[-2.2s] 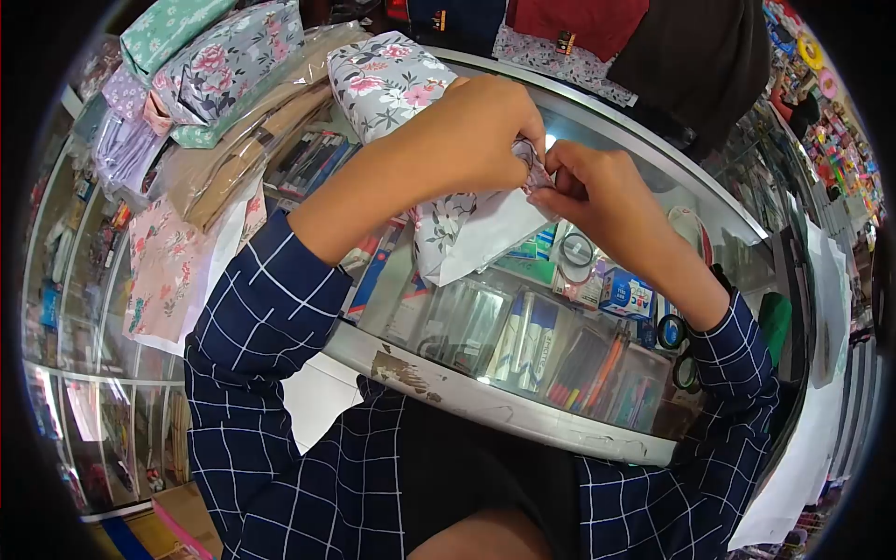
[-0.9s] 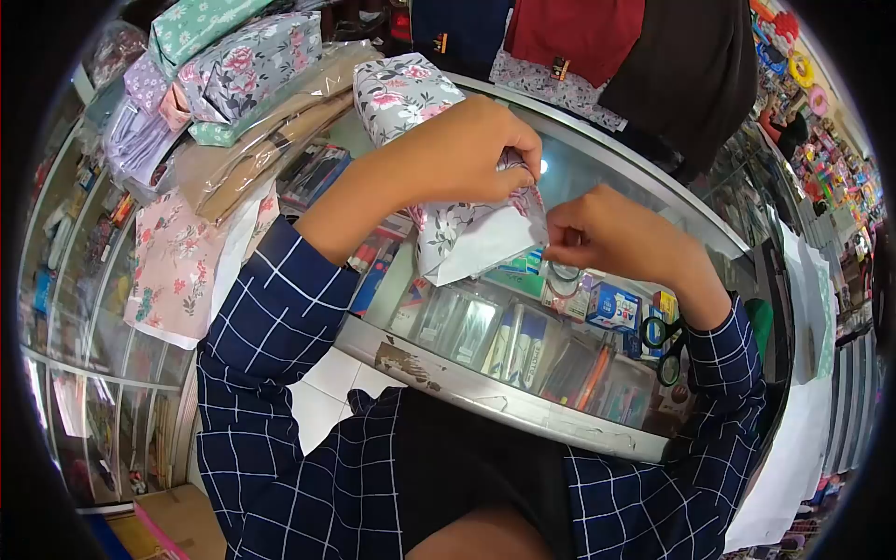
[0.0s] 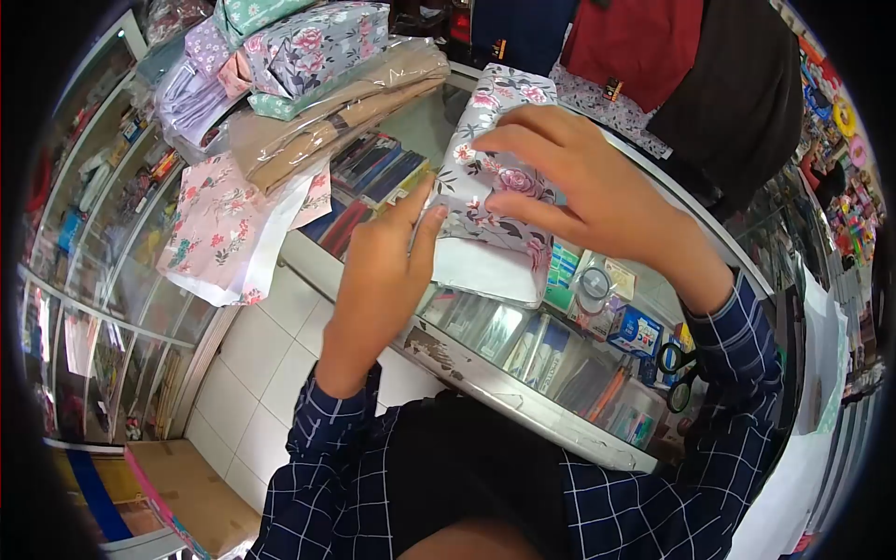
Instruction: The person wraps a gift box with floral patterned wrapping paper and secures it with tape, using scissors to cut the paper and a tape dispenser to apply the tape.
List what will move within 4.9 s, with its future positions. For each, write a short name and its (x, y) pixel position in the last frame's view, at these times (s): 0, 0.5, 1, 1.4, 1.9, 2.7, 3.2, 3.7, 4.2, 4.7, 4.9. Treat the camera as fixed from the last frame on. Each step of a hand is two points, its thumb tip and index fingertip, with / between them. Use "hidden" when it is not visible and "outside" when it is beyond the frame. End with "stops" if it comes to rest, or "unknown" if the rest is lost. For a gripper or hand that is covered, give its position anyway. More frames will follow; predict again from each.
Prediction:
gift box wrapped in grey floral paper: (497, 168) (494, 170) (496, 174) (493, 177) (491, 179) (515, 148) (516, 142) (532, 149) (528, 144) stops
left hand: (442, 217)/(432, 187) (434, 231)/(426, 205) (430, 218)/(421, 186) (416, 236)/(406, 235) (369, 268)/(399, 243) (444, 227)/(416, 219) (464, 199)/(433, 202) (529, 224)/(541, 103) (497, 186)/(526, 156) stops
right hand: (498, 207)/(489, 149) (454, 208)/(437, 162) unknown

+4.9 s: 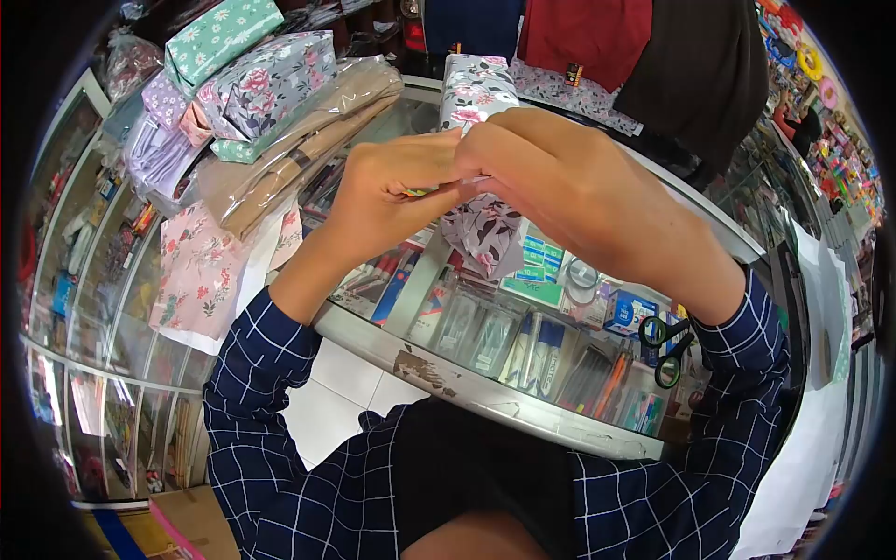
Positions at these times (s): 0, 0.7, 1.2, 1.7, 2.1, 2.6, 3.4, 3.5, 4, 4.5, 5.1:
gift box wrapped in grey floral paper: (480, 147) (493, 144) (500, 143) (497, 147) (496, 147) (499, 161) (493, 162) (490, 161) (490, 156) stops
left hand: (463, 194)/(485, 167) (477, 204)/(501, 170) (478, 206)/(489, 183) (469, 206)/(468, 178) (480, 198)/(479, 179) (479, 206)/(470, 193) (468, 193)/(467, 180) (467, 193)/(469, 184) (466, 192)/(464, 190) (463, 217)/(467, 203) (462, 195)/(459, 165)
right hand: (502, 202)/(468, 170) (531, 197)/(521, 180) (521, 198)/(518, 182) (513, 196)/(511, 176) (510, 193)/(511, 172) (505, 191)/(508, 178) (498, 197)/(492, 171) (496, 199)/(490, 174) (490, 215)/(482, 180) (498, 207)/(479, 179) (498, 201)/(483, 175)

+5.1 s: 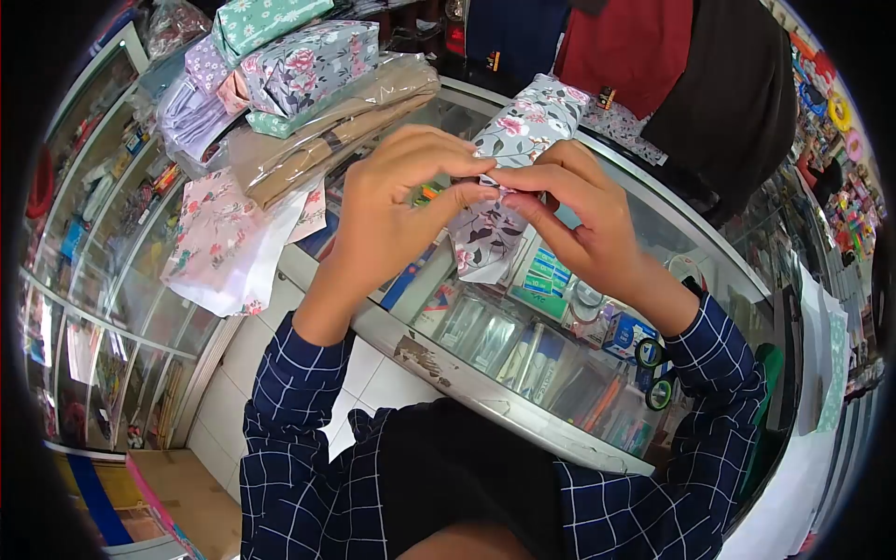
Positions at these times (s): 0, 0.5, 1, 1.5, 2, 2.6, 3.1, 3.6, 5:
gift box wrapped in grey floral paper: (514, 161) (515, 157) (510, 153) (487, 131) (496, 143) stops
left hand: (480, 196)/(481, 167) (488, 196)/(490, 177) (484, 186)/(489, 164) (420, 184)/(453, 165) (473, 242)/(450, 173) (494, 237)/(522, 131) (479, 198)/(522, 160) (466, 217)/(515, 176) (495, 199)/(513, 165)
right hand: (513, 206)/(502, 179) (512, 199)/(515, 176) (515, 190)/(505, 152) (506, 224)/(526, 144) (554, 194)/(524, 150) (516, 224)/(514, 161) (516, 232)/(519, 161) (527, 218)/(513, 173) (505, 216)/(523, 189)

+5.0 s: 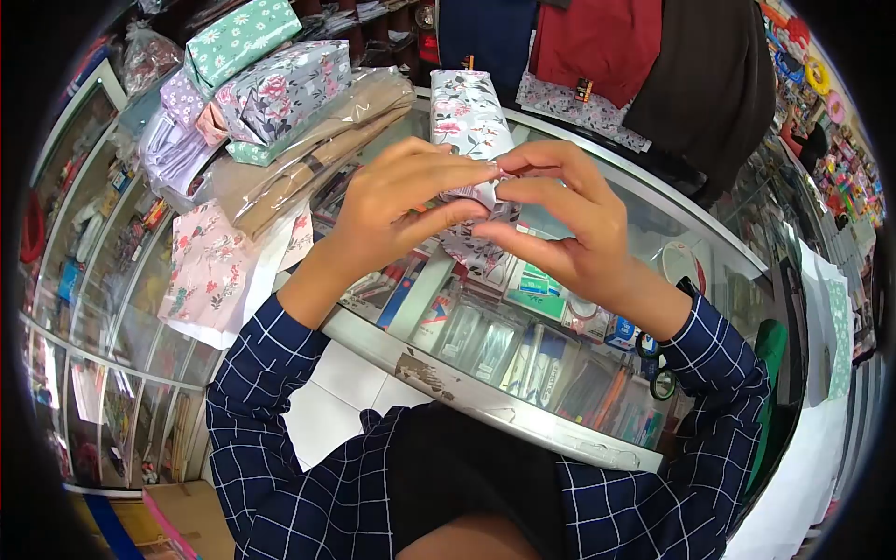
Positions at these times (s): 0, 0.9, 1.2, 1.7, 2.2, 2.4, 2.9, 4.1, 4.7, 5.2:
left hand: (475, 211)/(490, 175) (466, 207)/(486, 179) (470, 216)/(493, 177) (465, 202)/(482, 178) (478, 216)/(489, 179) (482, 212)/(491, 176) (466, 194)/(487, 185) (480, 206)/(490, 183) stops
right hand: (486, 227)/(502, 200) (504, 199)/(494, 184) (506, 187)/(496, 174) (507, 215)/(501, 173) (500, 225)/(497, 178) (509, 214)/(502, 178) (512, 219)/(489, 193) (511, 224)/(518, 198) (506, 216)/(511, 189) (506, 211)/(514, 185)

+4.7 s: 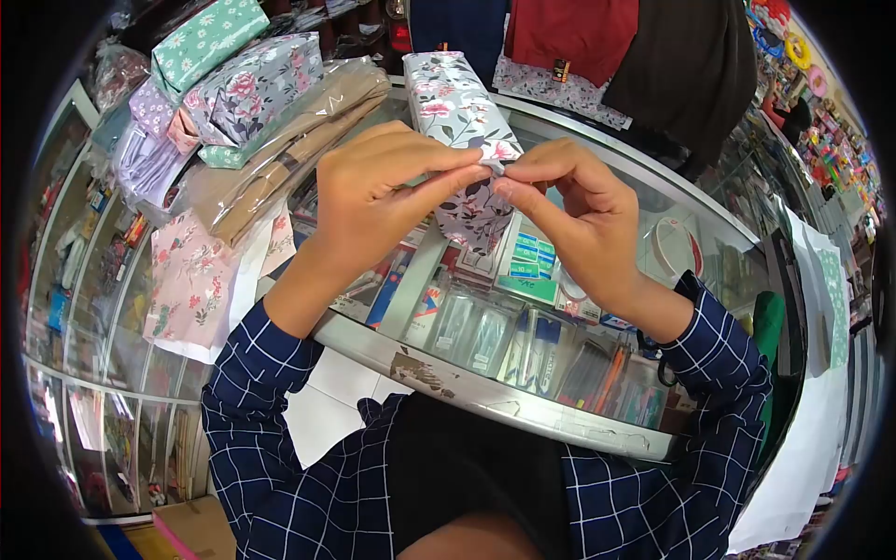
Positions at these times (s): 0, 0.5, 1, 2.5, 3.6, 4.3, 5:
left hand: (469, 178)/(471, 154) (470, 183)/(473, 157) (469, 179)/(475, 155) (474, 176)/(488, 143) (487, 185)/(497, 159) (466, 180)/(490, 156) (439, 194)/(458, 163)
right hand: (501, 200)/(505, 171) (501, 195)/(508, 166) (503, 184)/(502, 164) (507, 186)/(519, 167) (516, 163)/(525, 142) (512, 174)/(510, 159) (511, 184)/(506, 175)

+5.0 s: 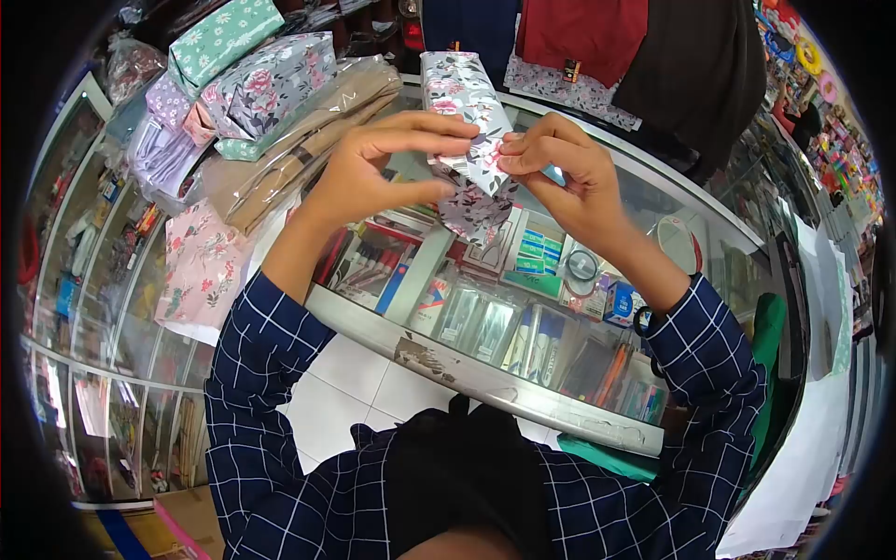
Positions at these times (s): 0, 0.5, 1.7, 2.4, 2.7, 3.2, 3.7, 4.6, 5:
gift box wrapped in grey floral paper: (466, 136) (466, 136) (466, 131) (464, 133) (464, 133) (463, 132) (467, 130) (450, 136) (485, 135)
left hand: (441, 185)/(459, 157) (434, 182)/(462, 152) (424, 164)/(454, 146) (432, 180)/(446, 151) (434, 185)/(451, 155) (435, 180)/(449, 153) (497, 247)/(428, 146) (488, 244)/(493, 143) (503, 214)/(520, 145)
right hand: (509, 177)/(504, 168) (511, 175)/(505, 165) (490, 180)/(483, 155) (493, 181)/(483, 154) (495, 181)/(486, 156) (493, 181)/(486, 155) (490, 180)/(486, 154) (524, 173)/(550, 150) (556, 193)/(566, 156)

